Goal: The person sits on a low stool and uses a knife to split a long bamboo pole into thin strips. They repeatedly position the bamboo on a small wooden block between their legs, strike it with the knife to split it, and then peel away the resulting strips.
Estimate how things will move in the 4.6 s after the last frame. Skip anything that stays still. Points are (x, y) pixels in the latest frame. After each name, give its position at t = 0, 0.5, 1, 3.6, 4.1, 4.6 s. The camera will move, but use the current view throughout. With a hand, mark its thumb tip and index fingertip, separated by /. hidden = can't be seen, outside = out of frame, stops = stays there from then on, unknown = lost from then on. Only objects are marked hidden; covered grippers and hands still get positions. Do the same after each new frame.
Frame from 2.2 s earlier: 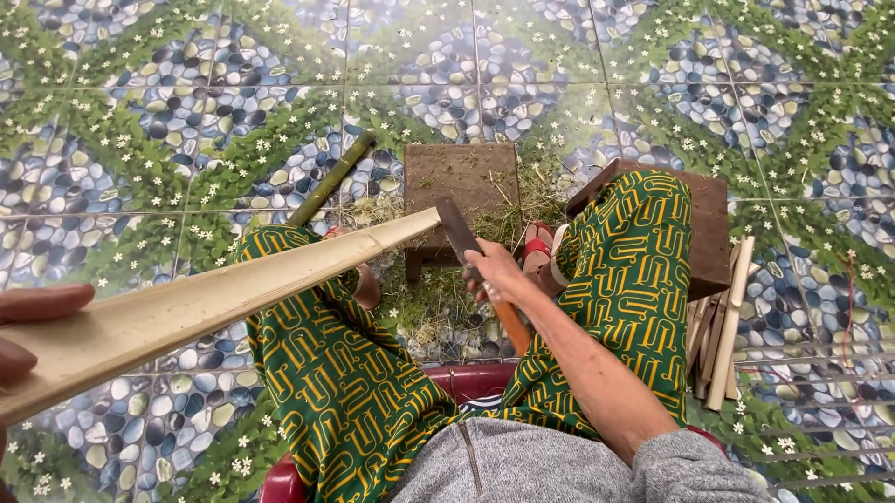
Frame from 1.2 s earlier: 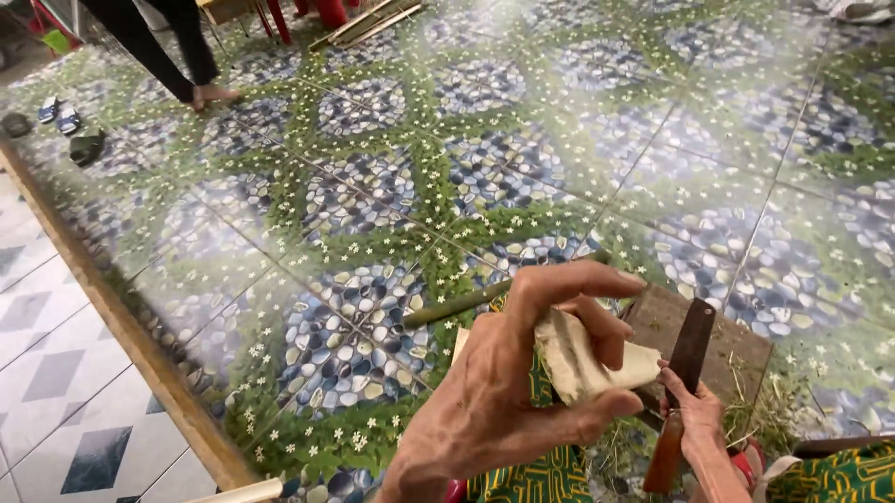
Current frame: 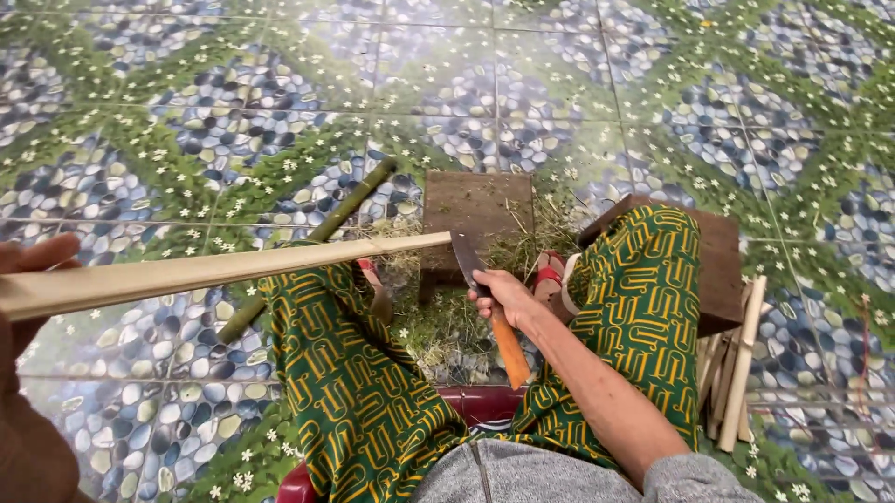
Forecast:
knife with orange handle: (488, 307) (476, 312) (461, 322) hidden hidden hidden
pale split bamboo strip: hidden hidden hidden hidden (244, 305) (284, 339)
right hand: (472, 274)/(467, 278) (457, 274)/(460, 284) (439, 287)/(440, 304) (469, 282)/(463, 261) (473, 278)/(465, 259) (488, 288)/(473, 268)

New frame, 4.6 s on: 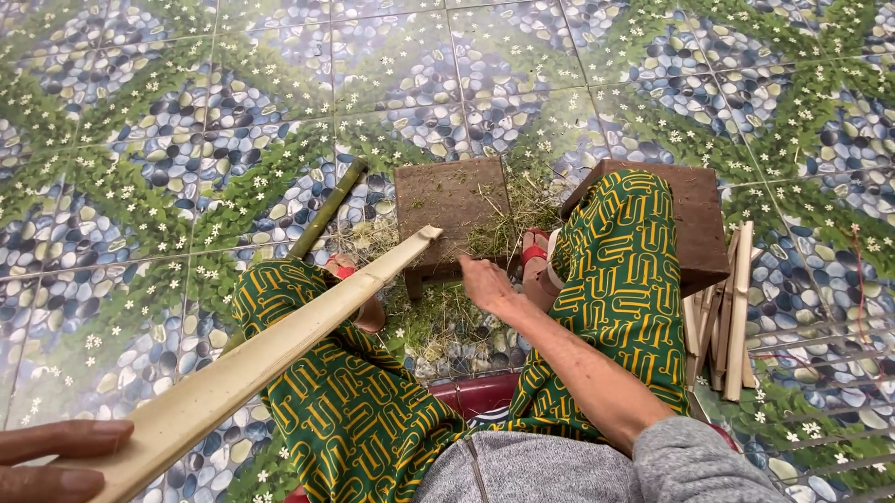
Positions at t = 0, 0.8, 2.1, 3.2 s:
knife with orange handle: hidden hidden (423, 295) (456, 31)
pale split bamboo strip: (266, 356) (259, 361) (239, 367) (389, 54)
left hand: outside/(97, 465) outside/(117, 456) outside/(93, 461) (315, 358)/(303, 286)
right hand: (472, 273)/(455, 256) (477, 277)/(470, 276) (403, 259)/(394, 238) (395, 73)/(409, 74)

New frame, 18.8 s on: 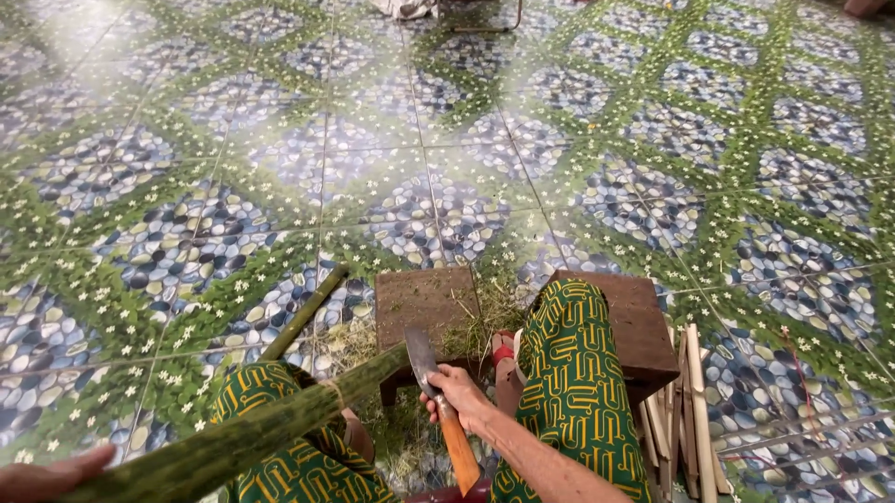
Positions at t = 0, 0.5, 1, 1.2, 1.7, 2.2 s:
green split bamboo strip: hidden (195, 457) (190, 449) (191, 458) outside outside
right hand: (427, 376)/(423, 379) (422, 380)/(420, 387) (423, 380)/(420, 354) (419, 384)/(415, 357) stops

